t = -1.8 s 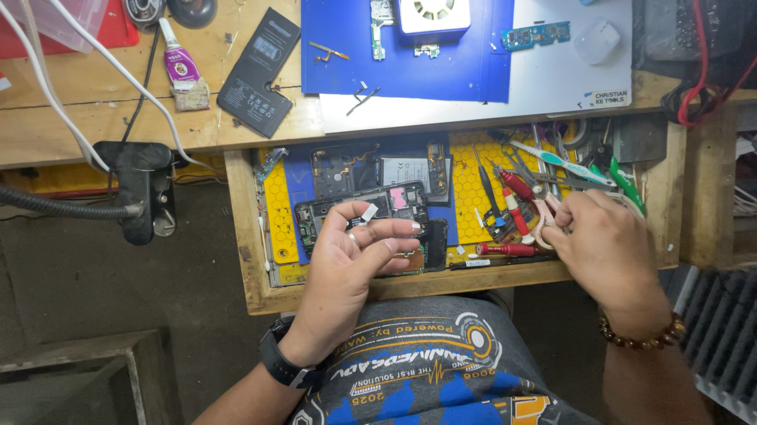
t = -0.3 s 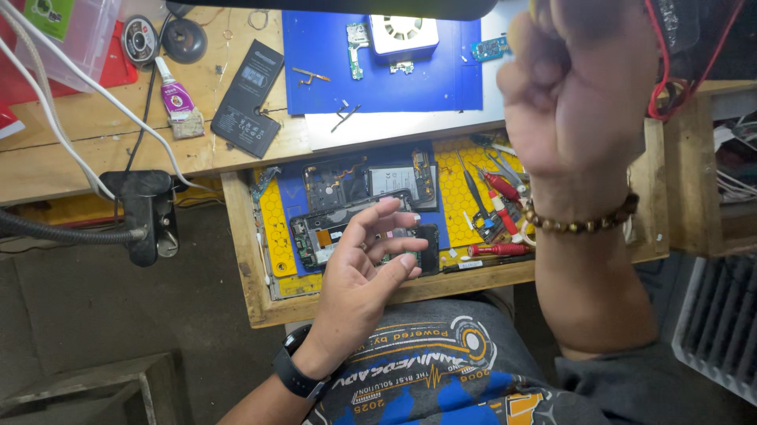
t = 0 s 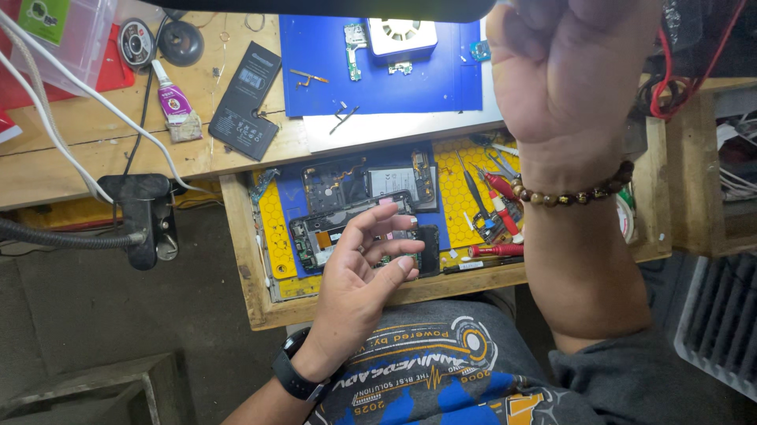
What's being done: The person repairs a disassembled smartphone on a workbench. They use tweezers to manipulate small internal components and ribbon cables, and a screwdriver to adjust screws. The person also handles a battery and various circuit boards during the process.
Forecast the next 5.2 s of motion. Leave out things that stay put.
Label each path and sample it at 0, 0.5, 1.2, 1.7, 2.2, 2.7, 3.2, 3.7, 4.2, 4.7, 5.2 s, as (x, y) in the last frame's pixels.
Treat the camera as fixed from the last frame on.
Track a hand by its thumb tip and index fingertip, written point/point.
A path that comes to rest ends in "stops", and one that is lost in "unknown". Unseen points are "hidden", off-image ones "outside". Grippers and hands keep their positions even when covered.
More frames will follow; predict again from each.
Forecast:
curved metal tweezers: hidden hidden (543, 183) (540, 164) (558, 157) (456, 231) (446, 233) (445, 236) (450, 236) (446, 243) (439, 251)
small piece of white tape: (414, 220) (404, 216) (383, 211) (383, 211) (389, 212) (402, 217) (403, 218) (405, 220) (415, 219) (406, 232) (399, 239)
left hand: (407, 262)/(394, 205) (395, 256)/(383, 203) (372, 246)/(360, 200) (372, 246)/(359, 200) (376, 245)/(366, 201) (386, 247)/(379, 202) (390, 250)/(381, 203) (394, 253)/(385, 205) (396, 242)/(394, 219) (398, 234)/(398, 231) (384, 232)/(390, 220)
right hand: outside/(585, 28) (581, 5)/(583, 52) (542, 191)/(552, 178) (535, 187)/(541, 172) (592, 166)/(591, 159) (477, 247)/(471, 227) (464, 247)/(453, 229) (464, 248)/(452, 234) (469, 249)/(459, 233) (462, 256)/(460, 238) (460, 269)/(452, 254)

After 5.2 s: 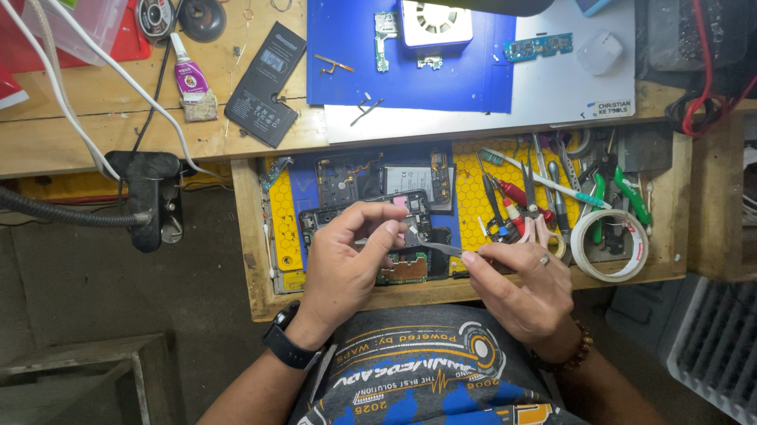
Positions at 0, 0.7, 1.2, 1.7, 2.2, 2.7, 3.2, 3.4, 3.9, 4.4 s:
black phone frame with pink pads: (364, 229) (364, 229) (364, 229) (381, 227) (381, 230) (383, 207) (393, 230) (394, 231) (395, 234) (398, 238)
curved metal tweezers: (452, 250) (448, 249) (445, 250) (454, 224) (449, 224) (449, 222) (432, 219) (425, 220) (422, 224) (414, 231)
small piece of white tape: (412, 235) (410, 235) (407, 235) (421, 209) (419, 208) (408, 201) hidden hidden hidden hidden
left hand: (396, 226)/(404, 215) (406, 226)/(407, 232) (402, 226)/(404, 236) (371, 210)/(371, 195) (383, 210)/(372, 205) (366, 195)/(369, 173) (374, 212)/(375, 179) (375, 214)/(374, 184) (376, 216)/(374, 187) (371, 213)/(377, 201)
right hand: (472, 270)/(466, 255) (474, 273)/(462, 257) (469, 273)/(458, 256) (463, 235)/(461, 220) (458, 236)/(451, 221) (457, 232)/(450, 215) (443, 229)/(437, 212) (437, 231)/(433, 215) (433, 235)/(427, 218) (429, 244)/(423, 226)

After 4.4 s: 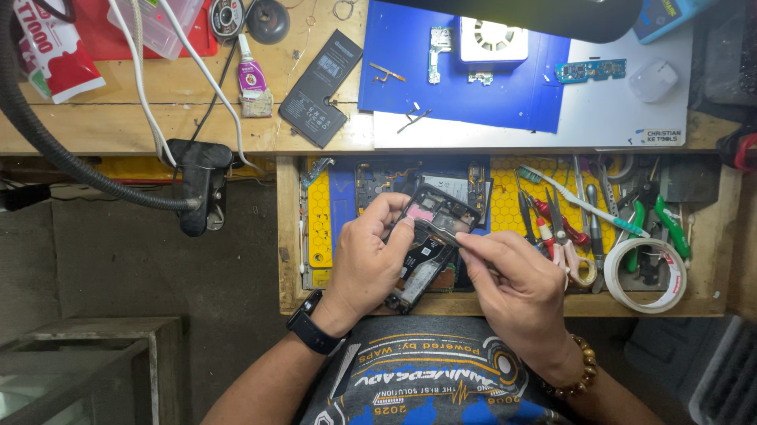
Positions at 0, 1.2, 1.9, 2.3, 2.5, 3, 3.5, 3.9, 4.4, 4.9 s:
black phone frame with pink pads: (426, 246) (434, 253) (434, 256) stops
left hand: (411, 217)/(416, 206) (429, 233)/(430, 215) stops

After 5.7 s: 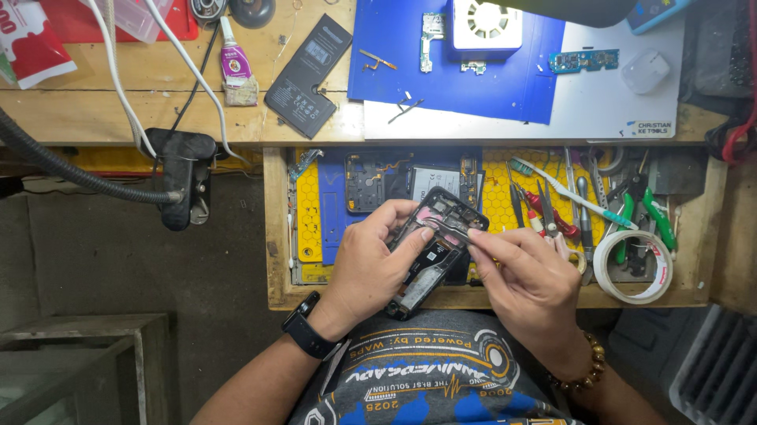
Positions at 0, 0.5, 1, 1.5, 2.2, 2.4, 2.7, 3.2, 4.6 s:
black phone frame with pink pads: (432, 251) (432, 251) (432, 252) (432, 252) (429, 248) (422, 247) (422, 247) (425, 250) (416, 234)
curved metal tweezers: (462, 236) (461, 236) (460, 236) (462, 236) (502, 239) (552, 234) (611, 251) (633, 242) (590, 222)
left hand: (429, 228)/(428, 215) (431, 229)/(429, 213) (430, 230)/(428, 216) (430, 231)/(428, 219) (425, 227)/(424, 208) (424, 224)/(423, 202) (424, 224)/(423, 203) (431, 244)/(428, 207) (412, 245)/(410, 185)
right hand: (475, 249)/(474, 232) (473, 248)/(473, 231) (472, 248)/(472, 232) (472, 249)/(472, 232) (511, 248)/(509, 233) (552, 244)/(554, 229) (602, 257)/(616, 241) (625, 252)/(638, 236) (575, 235)/(589, 215)

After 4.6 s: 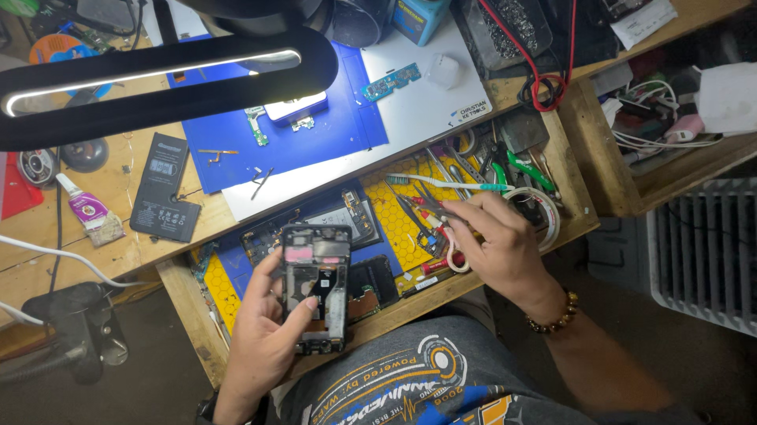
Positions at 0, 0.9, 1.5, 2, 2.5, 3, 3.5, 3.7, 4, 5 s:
black phone frame with pink pads: (316, 288) (266, 297) (278, 323) (306, 301) (306, 297) (314, 289) (324, 277) (325, 279) (323, 278) (319, 276)
curved metal tweezers: (447, 213) (396, 196) (380, 195) hidden hidden hidden (383, 197) stops
thin black flex cable: (260, 183) (260, 183) (260, 183) (260, 183) (260, 183) (310, 225) (349, 271) (352, 278) stops
left hand: (314, 301)/(293, 246) (268, 312)/(233, 262) (274, 333)/(250, 284) (303, 313)/(281, 264) (306, 307)/(280, 259) (314, 296)/(277, 244) (336, 296)/(324, 260) (336, 295)/(334, 286) (332, 290)/(332, 282) (321, 281)/(324, 279)
right hand: (449, 225)/(448, 204) (403, 204)/(402, 192) (378, 206)/(376, 193) (257, 190)/(246, 178) (254, 184)/(253, 181) (316, 229)/(312, 227) (362, 274)/(362, 272) (362, 279)/(363, 277) (362, 279)/(364, 279) (358, 287)/(356, 274)

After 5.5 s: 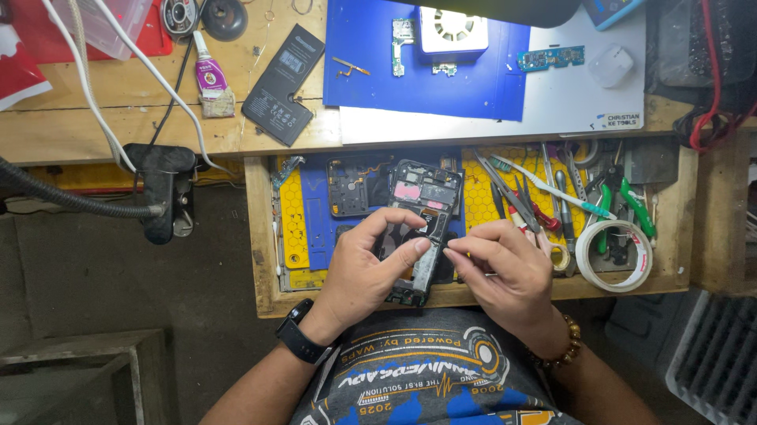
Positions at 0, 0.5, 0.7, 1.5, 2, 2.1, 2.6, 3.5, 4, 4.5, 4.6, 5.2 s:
black phone frame with pink pads: (415, 233) (429, 254) (428, 262) (425, 268) (422, 272) (422, 272) (422, 270) (394, 182) (403, 168) (397, 165) stops
thin black flex cable: (438, 242) (466, 218) (451, 223) (437, 242) (431, 241) (431, 240) (431, 240) hidden hidden hidden hidden hidden
left hand: (424, 245)/(420, 222) (417, 259)/(426, 214) (419, 267)/(436, 231) (421, 252)/(423, 240) (419, 255)/(425, 237) (420, 254)/(425, 238) (425, 247)/(421, 242) (380, 151)/(378, 150) (392, 132)/(382, 133) stops
right hand: (451, 251)/(456, 241) (477, 227)/(476, 210) (469, 237)/(464, 220) (460, 252)/(452, 238) (449, 249)/(444, 235) (447, 248)/(443, 234) (445, 248)/(446, 233) (482, 192)/(493, 171) (456, 183)/(448, 162) (431, 152)/(408, 124) (430, 151)/(407, 124) (423, 151)/(407, 121)

